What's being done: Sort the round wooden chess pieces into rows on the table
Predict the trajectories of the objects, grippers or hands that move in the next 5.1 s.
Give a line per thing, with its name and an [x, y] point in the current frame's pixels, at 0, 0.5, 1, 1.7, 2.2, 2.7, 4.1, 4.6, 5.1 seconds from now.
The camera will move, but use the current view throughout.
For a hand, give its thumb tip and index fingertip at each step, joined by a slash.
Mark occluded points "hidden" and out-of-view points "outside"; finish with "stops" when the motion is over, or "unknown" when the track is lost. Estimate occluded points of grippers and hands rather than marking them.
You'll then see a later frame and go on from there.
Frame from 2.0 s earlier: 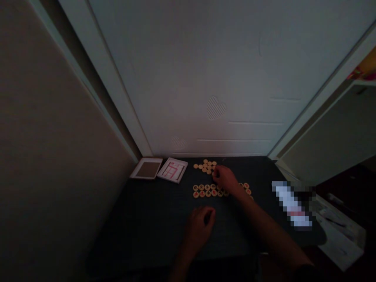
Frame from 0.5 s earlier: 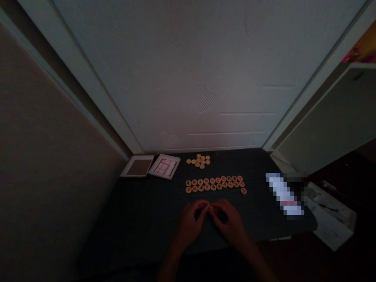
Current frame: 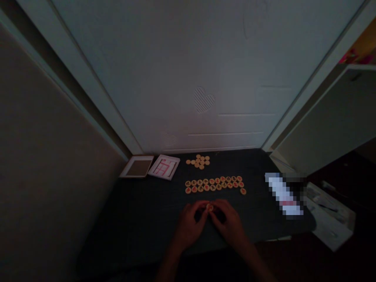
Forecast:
round wooden chess piece: [210, 208] [209, 210] [210, 213] [210, 214] [209, 210] [210, 210] [236, 191] stops
right hand: [212, 213]/[209, 206] [212, 217]/[207, 210] [211, 217]/[214, 219] [211, 218]/[212, 221] [212, 217]/[212, 221] [211, 219]/[211, 221] [239, 201]/[235, 192] [233, 200]/[229, 192] [213, 166]/[209, 160]

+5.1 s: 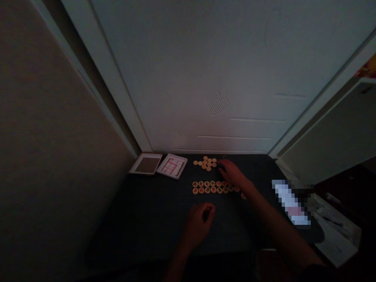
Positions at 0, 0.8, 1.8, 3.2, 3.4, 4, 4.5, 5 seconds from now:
round wooden chess piece: [214, 161] [221, 162] [223, 206] [223, 205] [224, 207] [224, 208] [222, 209] [220, 204]
left hand: [213, 211]/[215, 211] [212, 211]/[215, 212] [221, 209]/[221, 208] [220, 211]/[221, 204] [221, 213]/[223, 207] [223, 212]/[224, 207] [221, 210]/[221, 210] [215, 207]/[217, 201]
right hand: [220, 169]/[216, 163] [222, 164]/[219, 162] [224, 211]/[220, 208] [224, 211]/[223, 206] [224, 211]/[223, 208] [226, 209]/[224, 210] [223, 213]/[222, 210] [223, 213]/[221, 206]

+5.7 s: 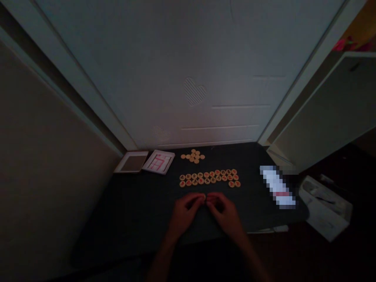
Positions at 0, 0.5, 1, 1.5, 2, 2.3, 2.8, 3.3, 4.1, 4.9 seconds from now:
round wooden chess piece: [205, 197] [204, 198] [222, 191] [222, 190] [225, 186] stops
round wooden chess piece: [183, 156] [183, 156] [183, 156] [183, 156] [183, 156] [183, 156] [183, 156] [183, 155] [196, 160] [205, 199]
left hand: [202, 199]/[204, 197] [205, 201]/[205, 196] [222, 192]/[223, 191] [224, 193]/[223, 188] [223, 191]/[227, 190] [223, 191]/[227, 190] [221, 187]/[225, 183] [183, 157]/[185, 156] [198, 162]/[199, 158] [209, 202]/[209, 197]
right hand: [208, 203]/[207, 196] [225, 196]/[221, 193] [235, 192]/[230, 184] [236, 191]/[231, 184] [236, 191]/[231, 185] [236, 191]/[231, 185] [237, 191]/[233, 184] [240, 189]/[237, 184] [237, 192]/[233, 186] [213, 204]/[206, 199]

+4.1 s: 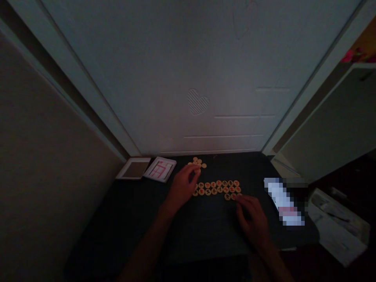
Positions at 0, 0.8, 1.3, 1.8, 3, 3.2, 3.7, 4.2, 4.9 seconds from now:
round wooden chess piece: [198, 170] [206, 212] [208, 212] [207, 213] [205, 210] [206, 209] [208, 212] stops
left hand: [199, 172]/[201, 168] [210, 216]/[210, 210] [209, 213]/[210, 214] [206, 211]/[211, 209] [208, 214]/[205, 210] [207, 212]/[205, 212] [207, 212]/[208, 209] stops
right hand: [239, 207]/[236, 200] [214, 219]/[206, 212] [211, 219]/[208, 215] [210, 219]/[207, 212] [211, 222]/[205, 209] [210, 222]/[204, 210] [213, 220]/[207, 211] stops

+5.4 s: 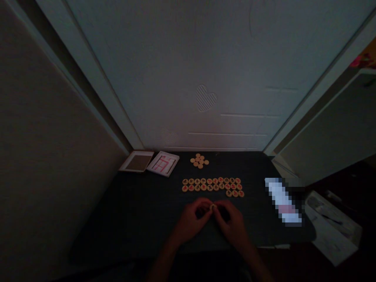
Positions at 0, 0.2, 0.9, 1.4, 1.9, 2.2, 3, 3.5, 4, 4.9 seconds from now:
round wooden chess piece: [212, 207] [212, 208] [212, 208] [210, 207] [210, 207] [211, 204] [213, 207] [218, 200] [221, 197] [223, 193]
left hand: [213, 211]/[214, 206] [213, 212]/[214, 207] [214, 212]/[212, 208] [210, 206]/[210, 207] [208, 204]/[210, 205] [211, 208]/[212, 204] [214, 212]/[215, 207] [218, 204]/[218, 197] [221, 201]/[222, 196] [221, 198]/[222, 196]
right hand: [215, 210]/[213, 206] [214, 210]/[214, 208] [215, 210]/[217, 211] [215, 211]/[213, 209] [213, 214]/[210, 208] [215, 212]/[213, 207] [216, 207]/[218, 211] [228, 200]/[227, 200] [232, 203]/[228, 194] [232, 203]/[228, 194]

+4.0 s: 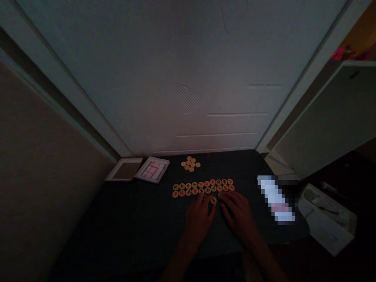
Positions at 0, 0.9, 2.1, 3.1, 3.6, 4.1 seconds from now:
round wooden chess piece: [183, 164] [183, 164] hidden [198, 200] [198, 213] [197, 213]
right hand: [224, 206]/[219, 197] [224, 206]/[219, 197] [229, 205]/[225, 200] [224, 210]/[219, 204] [209, 216]/[202, 214] [204, 221]/[197, 213]

